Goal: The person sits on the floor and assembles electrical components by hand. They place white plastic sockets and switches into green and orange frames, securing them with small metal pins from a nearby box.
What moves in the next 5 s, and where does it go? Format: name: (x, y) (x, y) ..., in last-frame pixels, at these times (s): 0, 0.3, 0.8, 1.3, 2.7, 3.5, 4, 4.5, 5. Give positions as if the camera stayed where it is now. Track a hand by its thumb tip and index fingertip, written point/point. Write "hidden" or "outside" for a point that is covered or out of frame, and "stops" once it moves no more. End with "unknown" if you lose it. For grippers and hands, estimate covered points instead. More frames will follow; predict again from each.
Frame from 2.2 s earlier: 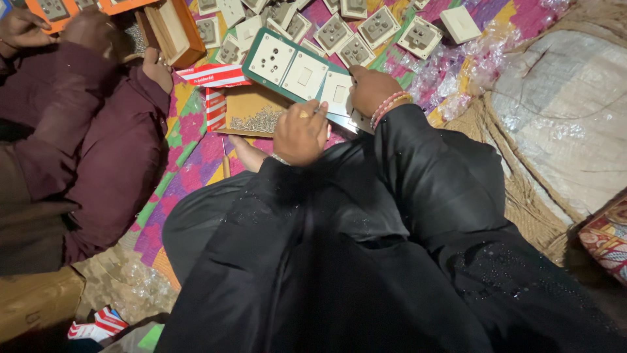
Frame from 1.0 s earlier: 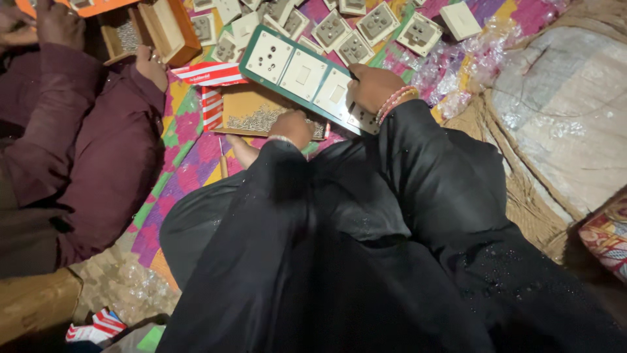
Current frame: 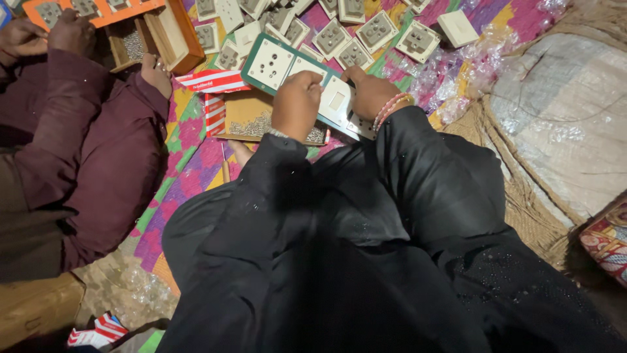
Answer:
left hand: (319, 84)/(317, 78) (330, 75)/(330, 73) (336, 93)/(336, 85) (330, 102)/(336, 79) (330, 100)/(332, 78) (306, 126)/(304, 126) (302, 131)/(300, 133) (333, 173)/(330, 171) (324, 151)/(325, 148)
right hand: (355, 98)/(347, 80) (356, 98)/(348, 80) (359, 102)/(349, 79) (356, 100)/(345, 77) (342, 133)/(347, 70) (340, 91)/(353, 70) (351, 87)/(354, 79) stops

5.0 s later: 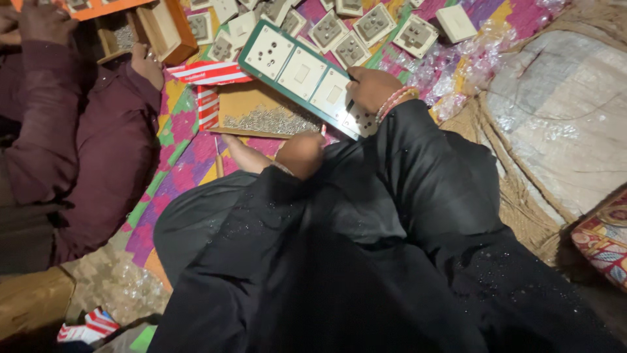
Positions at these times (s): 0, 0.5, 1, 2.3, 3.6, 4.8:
left hand: (322, 145)/(322, 142) (303, 124)/(300, 122) (294, 117)/(293, 117) (314, 127)/(314, 119) (346, 92)/(343, 89) (284, 111)/(280, 118)

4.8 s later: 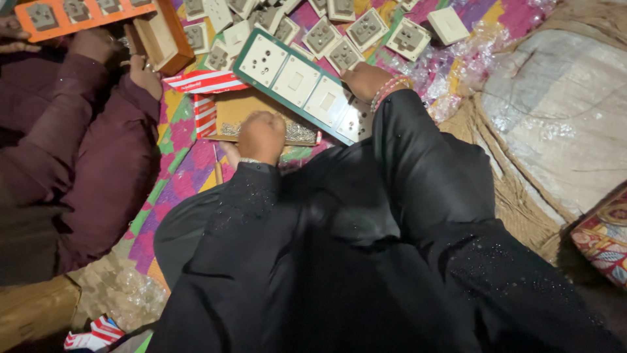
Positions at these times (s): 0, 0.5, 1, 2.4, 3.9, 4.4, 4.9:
green switchboard frame with white sockets and switches: (303, 86) (302, 87) (286, 87) (288, 86) (286, 87) (283, 87) (281, 85)
left hand: (278, 114)/(275, 121) (291, 131)/(290, 129) (272, 127)/(270, 124) (338, 103)/(334, 104) (280, 130)/(283, 129) (308, 128)/(306, 129) (307, 135)/(303, 129)
right hand: (345, 74)/(354, 79) (339, 75)/(352, 93) (322, 75)/(333, 85) (339, 90)/(339, 93) (336, 91)/(335, 88) (324, 82)/(337, 94) (322, 79)/(331, 89)

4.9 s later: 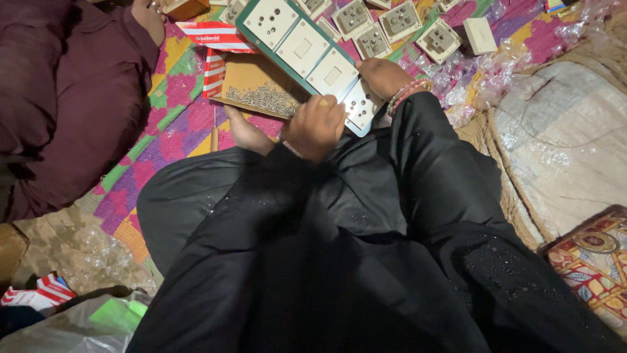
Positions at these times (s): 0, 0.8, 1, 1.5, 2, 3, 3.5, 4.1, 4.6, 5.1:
left hand: (344, 116)/(342, 108) (307, 114)/(297, 110) (303, 112)/(300, 111) (331, 122)/(332, 119) (367, 130)/(367, 127) (364, 139)/(370, 124) (362, 139)/(369, 124) (316, 109)/(308, 111) (313, 110)/(307, 111) (384, 111)/(382, 109)
right hand: (358, 63)/(361, 76) (356, 71)/(363, 81) (354, 73)/(360, 78) (360, 78)/(362, 73) (358, 71)/(367, 83) (362, 63)/(367, 82) (356, 68)/(363, 74) (365, 74)/(373, 84) (366, 78)/(365, 75) (359, 73)/(365, 82)

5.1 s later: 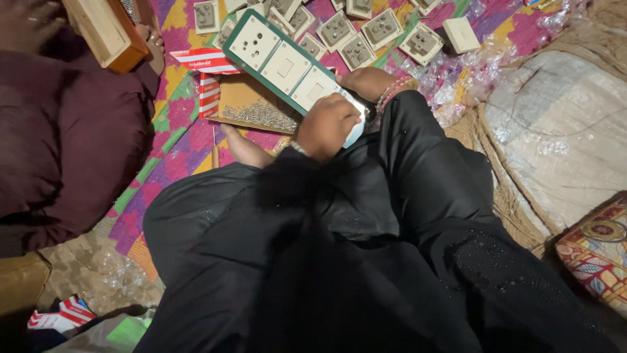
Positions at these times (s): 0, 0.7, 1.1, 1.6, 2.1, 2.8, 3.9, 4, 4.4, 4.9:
green switchboard frame with white sockets and switches: (297, 78) (296, 81) (293, 78) (269, 83) (267, 75) (239, 166) (126, 230) (137, 223) (187, 170) (188, 162)
left hand: (358, 117)/(357, 114) (364, 124)/(362, 115) (345, 142)/(340, 116) (275, 173)/(268, 164) (285, 181)/(280, 169) (252, 185)/(249, 135) (152, 241)/(102, 221) (162, 235)/(118, 214) (195, 180)/(169, 162) (190, 176)/(177, 154)
right hand: (337, 80)/(346, 88) (336, 82)/(346, 95) (338, 79)/(348, 94) (298, 138)/(307, 69) (285, 131)/(305, 69) (291, 186)/(257, 146) (296, 198)/(290, 181) (294, 200)/(288, 182) (292, 204)/(295, 183) (295, 187)/(295, 167)

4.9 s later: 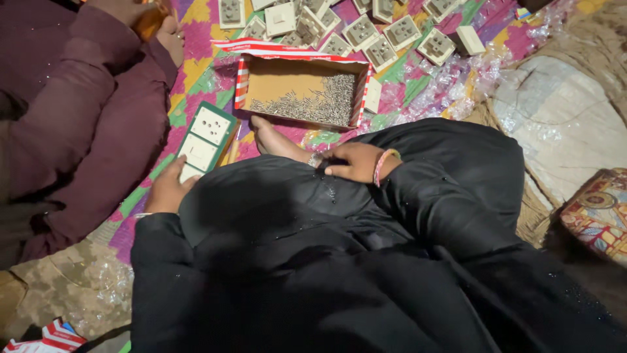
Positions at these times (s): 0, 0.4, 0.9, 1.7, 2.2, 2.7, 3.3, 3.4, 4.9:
white square switch: (373, 95) (373, 95) (366, 90) (340, 96) (332, 99) (328, 104) (335, 132) (335, 135) hidden
left hand: (198, 175)/(183, 152) (277, 149)/(273, 122) (294, 176)/(299, 147) (316, 114)/(317, 106) (307, 109)/(307, 106) (306, 115)/(306, 115) (322, 135)/(325, 123) (325, 138)/(329, 130) (322, 147)/(316, 135)
right hand: (328, 174)/(322, 158) (374, 112)/(378, 96) (372, 94)/(361, 69) (355, 99)/(352, 93) (344, 111)/(343, 105) (346, 102)/(342, 102) (339, 129)/(341, 124) (337, 129)/(339, 126) (304, 45)/outside

